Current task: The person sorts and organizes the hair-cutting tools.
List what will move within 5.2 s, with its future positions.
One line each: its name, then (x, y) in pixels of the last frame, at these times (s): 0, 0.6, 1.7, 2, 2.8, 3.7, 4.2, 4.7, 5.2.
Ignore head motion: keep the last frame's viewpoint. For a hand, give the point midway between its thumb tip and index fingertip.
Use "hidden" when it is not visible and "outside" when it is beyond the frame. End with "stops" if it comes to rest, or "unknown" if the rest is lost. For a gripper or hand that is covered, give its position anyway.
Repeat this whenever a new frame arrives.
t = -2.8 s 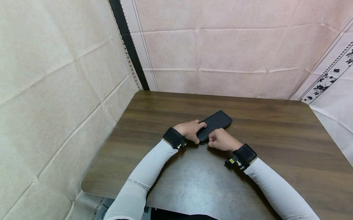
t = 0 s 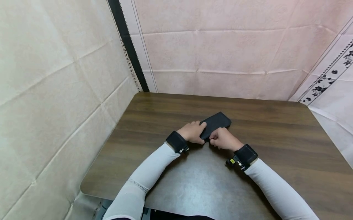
black zippered tool case: (211, 127) (211, 127) (210, 127) (210, 127) (211, 127) (211, 127) (211, 127) (210, 128) (203, 130)
left hand: (203, 135) (202, 135) (202, 135) (202, 135) (202, 134) (202, 134) (202, 134) (203, 134) (195, 134)

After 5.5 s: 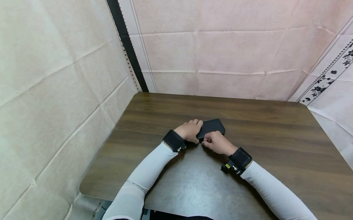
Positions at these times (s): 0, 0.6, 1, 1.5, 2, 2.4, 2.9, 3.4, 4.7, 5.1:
black zippered tool case: (203, 131) (203, 131) (203, 131) (203, 131) (203, 131) (203, 131) (203, 131) (203, 131) (196, 132) (196, 132)

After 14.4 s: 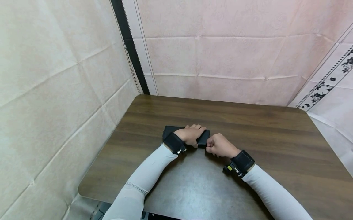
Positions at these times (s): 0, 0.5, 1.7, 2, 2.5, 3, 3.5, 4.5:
right hand: (207, 151) (208, 150) (210, 148) (210, 147) (212, 146) (212, 145) (210, 146) (210, 151)

